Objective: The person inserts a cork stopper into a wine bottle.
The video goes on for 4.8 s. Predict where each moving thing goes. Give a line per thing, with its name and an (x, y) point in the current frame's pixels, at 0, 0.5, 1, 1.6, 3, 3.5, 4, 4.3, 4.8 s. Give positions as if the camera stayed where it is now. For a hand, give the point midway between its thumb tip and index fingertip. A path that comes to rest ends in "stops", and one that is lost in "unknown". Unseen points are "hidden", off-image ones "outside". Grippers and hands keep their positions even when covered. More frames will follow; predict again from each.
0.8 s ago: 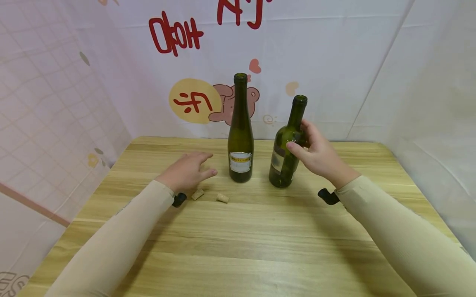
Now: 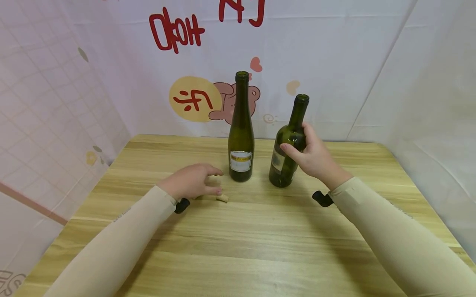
tan cork stopper: (222, 198) (222, 198) (222, 197) (224, 194) (236, 179) (239, 174) (245, 165) (251, 157) (260, 145)
left hand: (223, 184) (223, 194) (220, 199) (222, 197) (234, 180) (238, 175) (244, 168) (249, 161) (259, 148)

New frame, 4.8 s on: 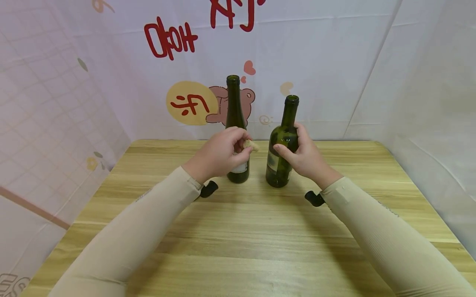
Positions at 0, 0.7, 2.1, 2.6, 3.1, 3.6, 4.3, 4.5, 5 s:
tan cork stopper: (252, 146) (260, 122) (287, 88) (290, 89) (292, 90) (293, 88) stops
left hand: (251, 149) (260, 125) (286, 92) (290, 92) (293, 93) (292, 92) (290, 91) (290, 91) (295, 92)

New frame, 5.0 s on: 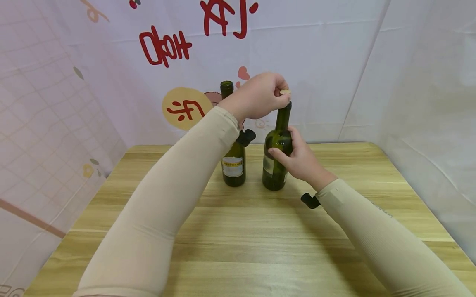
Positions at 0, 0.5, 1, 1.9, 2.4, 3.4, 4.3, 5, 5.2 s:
left hand: (286, 98) (286, 99) (285, 99) (286, 100) (288, 101) (263, 111) (201, 145) (193, 168) (191, 174)

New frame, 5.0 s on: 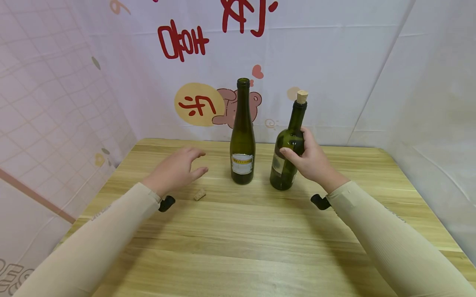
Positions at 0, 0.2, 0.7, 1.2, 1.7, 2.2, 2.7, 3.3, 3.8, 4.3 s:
left hand: (205, 163) (204, 169) (201, 181) (200, 191) (201, 193) (201, 196) (202, 197) (202, 196) (203, 193) (201, 189)
right hand: (288, 137) (288, 138) (288, 137) (289, 137) (299, 130) (287, 134) (250, 121) (239, 123) stops

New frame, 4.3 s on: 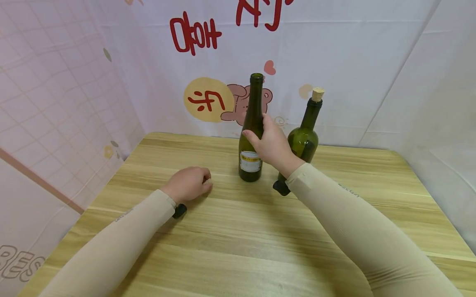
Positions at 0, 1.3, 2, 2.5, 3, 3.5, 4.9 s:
tan cork stopper: hidden hidden (213, 146) (216, 138) (218, 129) (222, 123) (231, 100)
left hand: (209, 186) (213, 163) (216, 150) (218, 143) (221, 134) (223, 126) (232, 103)

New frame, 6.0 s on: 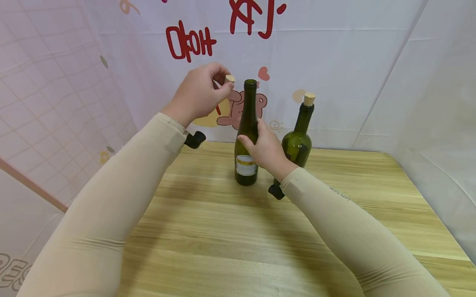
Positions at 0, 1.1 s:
tan cork stopper: (229, 80) (243, 65)
left hand: (232, 83) (246, 66)

